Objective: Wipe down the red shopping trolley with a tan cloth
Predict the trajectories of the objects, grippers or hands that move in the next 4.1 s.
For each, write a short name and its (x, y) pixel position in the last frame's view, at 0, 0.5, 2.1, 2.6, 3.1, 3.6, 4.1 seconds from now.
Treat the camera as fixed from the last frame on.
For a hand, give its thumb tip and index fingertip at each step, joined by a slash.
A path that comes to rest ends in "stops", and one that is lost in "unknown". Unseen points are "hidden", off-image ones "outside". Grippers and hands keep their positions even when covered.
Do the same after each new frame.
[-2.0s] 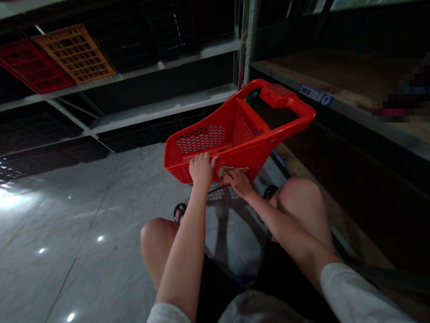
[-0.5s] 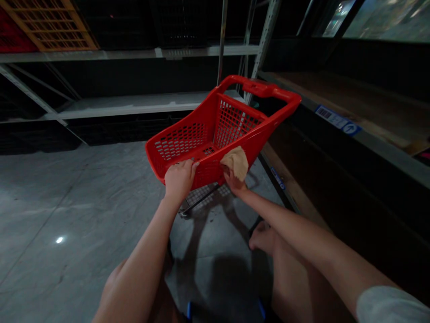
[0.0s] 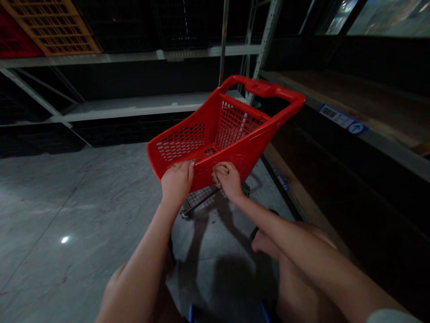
tan cloth: (219, 174) (225, 167) (222, 167) (218, 175) (229, 162) (217, 187) hidden
left hand: (192, 164)/(189, 168) (186, 167)/(181, 175) (191, 174)/(187, 176) (192, 172)/(188, 174) (198, 177)/(197, 171) (205, 183)/(208, 173) (199, 181)/(201, 171)
right hand: (218, 171)/(216, 168) (214, 178)/(210, 175) (227, 161)/(227, 155) (216, 178)/(220, 170) (228, 163)/(230, 159) (210, 196)/(210, 191) unknown

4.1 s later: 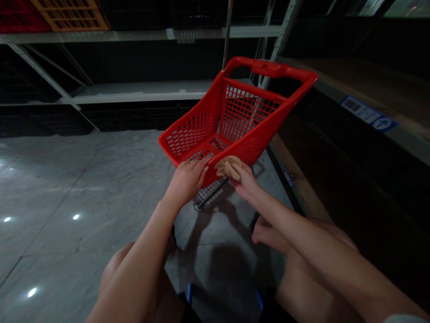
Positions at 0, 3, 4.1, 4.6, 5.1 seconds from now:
red shopping trolley: (224, 131) (210, 130) (201, 129) (196, 128) (190, 126)
tan cloth: hidden hidden (259, 155) (225, 180) (214, 196)
left hand: (206, 168)/(208, 159) (210, 165)/(209, 165) (221, 173)/(228, 166) (214, 174)/(227, 163) (213, 176)/(226, 164)

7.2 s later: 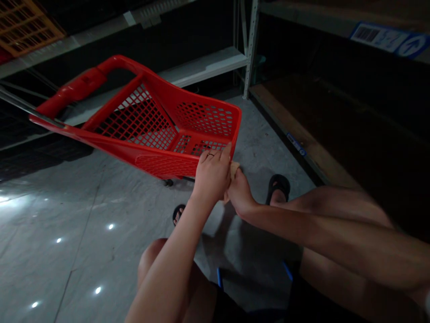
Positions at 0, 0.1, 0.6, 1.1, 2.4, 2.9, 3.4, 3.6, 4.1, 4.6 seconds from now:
red shopping trolley: (161, 128) (159, 128) (153, 129) (147, 134) (139, 137) (135, 145) (133, 148) (132, 151) (134, 151) (140, 144)
tan cloth: hidden (228, 173) (241, 146) (238, 150) (214, 160) (195, 164) (203, 142) (213, 143) (226, 143) (208, 143)
left hand: (226, 161)/(228, 145) (216, 150)/(218, 140) (196, 142)/(196, 143) (197, 143)/(197, 143) (162, 148)/(166, 147) (160, 151)/(165, 151) (160, 155)/(164, 153) (159, 155)/(163, 152) (159, 155)/(163, 152) (162, 151)/(166, 149)

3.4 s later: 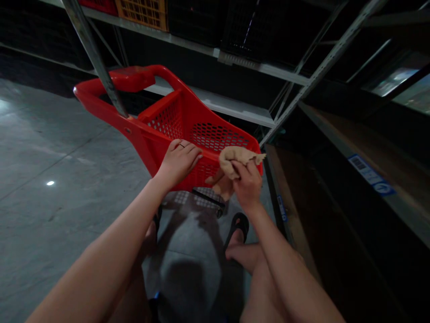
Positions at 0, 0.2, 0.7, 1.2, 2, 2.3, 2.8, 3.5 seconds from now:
red shopping trolley: (185, 138) (184, 140) (184, 140) (191, 138) (189, 143) (187, 143) (181, 142) (187, 153)
tan cloth: (233, 165) (236, 169) (248, 176) (235, 168) (210, 161) (171, 184) (185, 154) (201, 174)
left hand: (202, 156)/(201, 155) (202, 155)/(202, 154) (201, 155)/(200, 153) (204, 154)/(204, 153) (174, 149)/(177, 147) (173, 148)/(177, 146) (154, 153)/(167, 142) (162, 152)/(163, 154)
right hand: (231, 172)/(226, 164) (236, 176)/(236, 170) (252, 181)/(247, 174) (232, 178)/(230, 170) (214, 167)/(208, 160) (175, 188)/(169, 186) (185, 159)/(180, 155) (215, 177)/(213, 174)

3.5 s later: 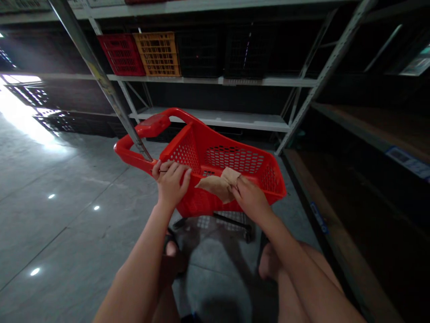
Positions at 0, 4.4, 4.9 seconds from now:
red shopping trolley: (207, 169) (217, 190) (216, 194)
tan cloth: (220, 185) (267, 255) (244, 283)
left hand: (188, 170)/(189, 171) (240, 222)/(235, 225) (230, 225)/(223, 228)
right hand: (233, 186)/(231, 184) (268, 250)/(274, 254) (251, 282)/(252, 289)

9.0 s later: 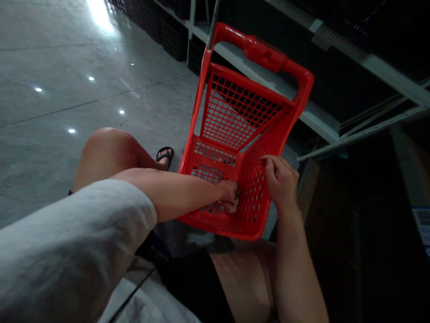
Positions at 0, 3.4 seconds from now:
right hand: (268, 161)/(258, 161) (281, 165)/(285, 148)

